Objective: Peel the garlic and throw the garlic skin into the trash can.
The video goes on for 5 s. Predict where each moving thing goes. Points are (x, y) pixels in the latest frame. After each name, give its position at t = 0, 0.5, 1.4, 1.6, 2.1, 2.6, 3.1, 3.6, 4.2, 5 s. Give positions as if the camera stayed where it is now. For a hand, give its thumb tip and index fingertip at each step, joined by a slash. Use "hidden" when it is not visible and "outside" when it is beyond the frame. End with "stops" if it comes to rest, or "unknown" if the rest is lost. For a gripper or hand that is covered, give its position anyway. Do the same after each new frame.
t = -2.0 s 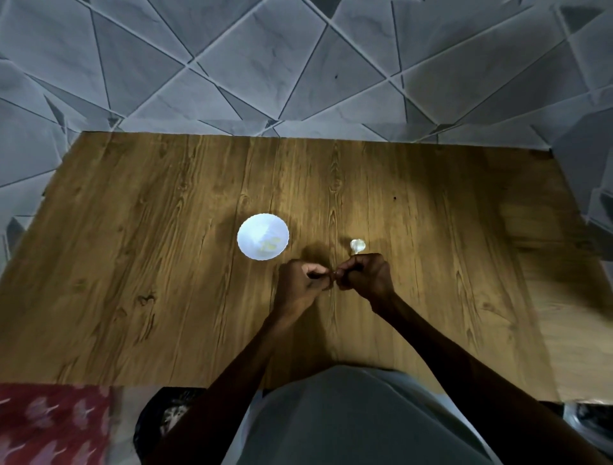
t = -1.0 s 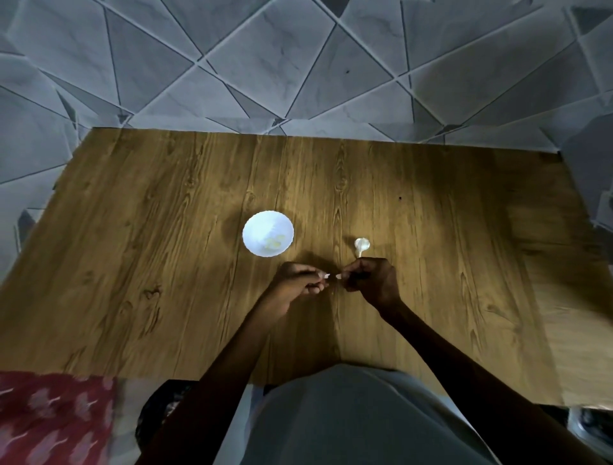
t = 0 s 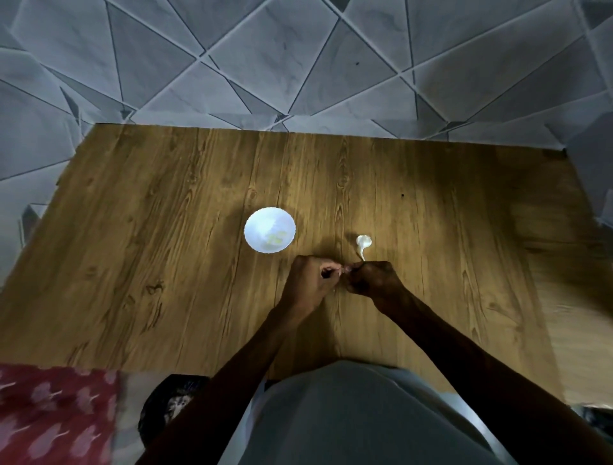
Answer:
small garlic clove: (344, 269) (339, 266) (342, 263) (340, 264) (335, 271) (334, 268) (330, 272) stops
left hand: (340, 268)/(343, 262) (334, 266)/(337, 266) (337, 262)/(340, 257) (333, 268)/(337, 265) (330, 273)/(331, 266) (331, 270)/(330, 264) (329, 275)/(329, 269) (320, 272)/(324, 268) stops
right hand: (347, 274)/(344, 271) (347, 263)/(343, 263) (348, 270)/(344, 265) (344, 271)/(338, 268) (344, 271)/(339, 267) (351, 267)/(346, 269) (335, 271)/(333, 272) (331, 271)/(331, 267) (334, 274)/(333, 269) (331, 269)/(329, 266)

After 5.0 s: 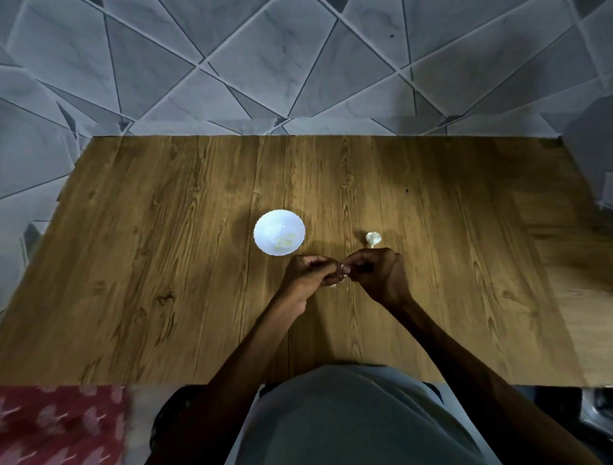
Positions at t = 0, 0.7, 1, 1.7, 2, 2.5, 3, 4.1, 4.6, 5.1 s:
small garlic clove: (344, 268) (352, 262) (349, 264) (345, 261) (344, 259) (345, 260) (345, 260) (350, 261) stops
left hand: (335, 267)/(339, 268) (334, 282)/(334, 279) (344, 272)/(346, 261) (339, 266)/(343, 260) (342, 262)/(341, 258) (341, 263)/(345, 262) (342, 264)/(344, 263) (345, 264)/(344, 258) (344, 265)/(346, 262) (339, 267)/(338, 264)
right hand: (346, 267)/(344, 265) (357, 263)/(351, 262) (356, 263)/(352, 265) (352, 260)/(349, 257) (351, 263)/(348, 258) (348, 264)/(347, 256) (346, 265)/(345, 256) (353, 263)/(349, 258) (352, 265)/(349, 261) (356, 260)/(353, 251)

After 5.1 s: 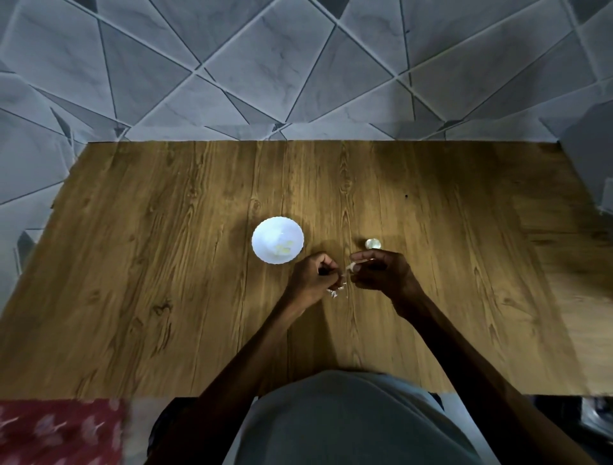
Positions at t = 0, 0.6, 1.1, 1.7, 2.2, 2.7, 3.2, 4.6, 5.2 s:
small garlic clove: (351, 267) (352, 269) (356, 270) (358, 276) (360, 270) (359, 272) (352, 275) (293, 282) (302, 291)
left hand: (338, 276)/(337, 272) (350, 272)/(346, 270) (352, 275)/(352, 274) (360, 278)/(359, 270) (350, 269)/(357, 268) (349, 273)/(355, 272) (349, 279)/(351, 276) (289, 286)/(292, 279) (300, 294)/(306, 287)
right hand: (356, 269)/(353, 260) (357, 270)/(352, 265) (361, 274)/(356, 264) (362, 276)/(357, 273) (368, 272)/(362, 266) (368, 273)/(361, 270) (359, 278)/(357, 273) (323, 289)/(321, 287) (347, 307)/(332, 297)

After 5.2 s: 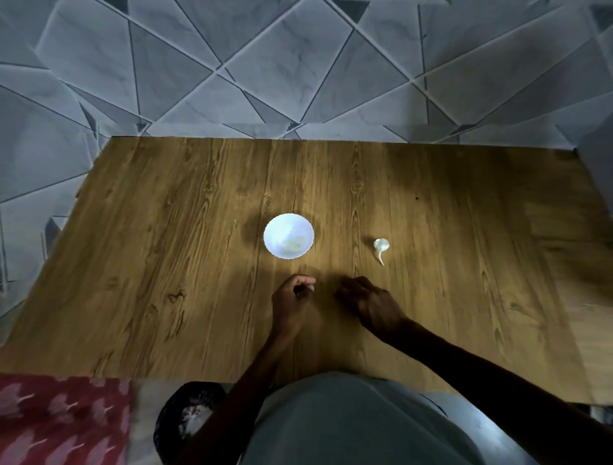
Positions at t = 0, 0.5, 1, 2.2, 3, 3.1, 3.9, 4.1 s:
bits of papery garlic skin: hidden (345, 291) (332, 294) (301, 308) (295, 308) (296, 308) (322, 307) (337, 301)
left hand: (308, 289)/(315, 282) (312, 276)/(322, 276) (326, 276)/(336, 267) (297, 289)/(312, 281) (293, 291)/(308, 284) (294, 290)/(309, 284) (317, 288)/(331, 289) (333, 284)/(338, 285)
right hand: (353, 304)/(339, 294) (350, 292)/(345, 289) (346, 280)/(335, 283) (366, 304)/(361, 294) (352, 302)/(349, 301) (349, 303)/(346, 302) (342, 293)/(331, 293) (347, 289)/(336, 289)

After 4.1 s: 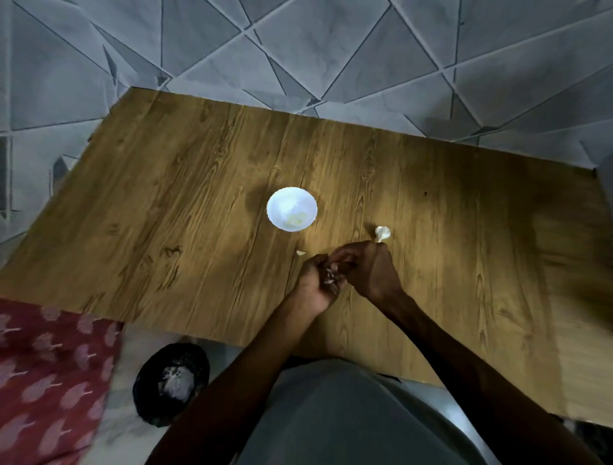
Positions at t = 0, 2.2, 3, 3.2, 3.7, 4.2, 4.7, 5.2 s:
white garlic bulb with stem: (382, 233) (382, 233) (382, 233) (382, 233) (382, 233) (382, 233) (377, 231) (366, 237)
bits of papery garlic skin: (329, 277) (106, 394) hidden hidden hidden hidden hidden hidden
left hand: (328, 261)/(333, 262) (111, 407)/(116, 402) (249, 300)/(255, 294) (291, 274)/(297, 264) (304, 243)/(314, 232) (291, 207)/(297, 208) (351, 240)/(354, 239) (361, 239)/(364, 232)
right hand: (342, 267)/(331, 265) (119, 404)/(120, 402) (295, 288)/(286, 289) (335, 272)/(327, 270) (340, 244)/(334, 242) (356, 235)/(351, 230) (374, 230)/(372, 226) (367, 240)/(370, 228)

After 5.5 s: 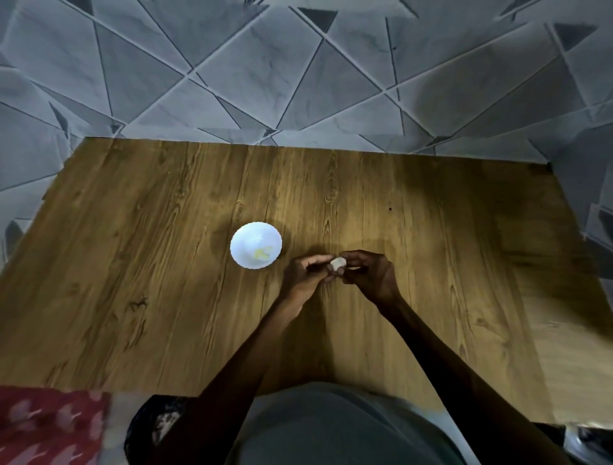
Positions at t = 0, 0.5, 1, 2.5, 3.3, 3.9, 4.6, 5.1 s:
white garlic bulb with stem: (337, 265) (338, 270) (334, 275) (337, 278) (340, 273) (339, 254) (334, 255) (334, 255)
small garlic clove: hidden hidden hidden hidden (355, 268) hidden hidden (337, 301)
left hand: (334, 267)/(333, 257) (333, 274)/(332, 266) (335, 283)/(333, 268) (337, 280)/(335, 271) (335, 276)/(338, 270) (339, 252)/(339, 249) (311, 303)/(307, 279) (323, 300)/(324, 296)
right hand: (338, 272)/(339, 257) (336, 277)/(342, 265) (341, 275)/(339, 267) (337, 275)/(339, 281) (339, 270)/(342, 270) (362, 280)/(361, 279) (342, 307)/(342, 306) (339, 297)/(340, 301)

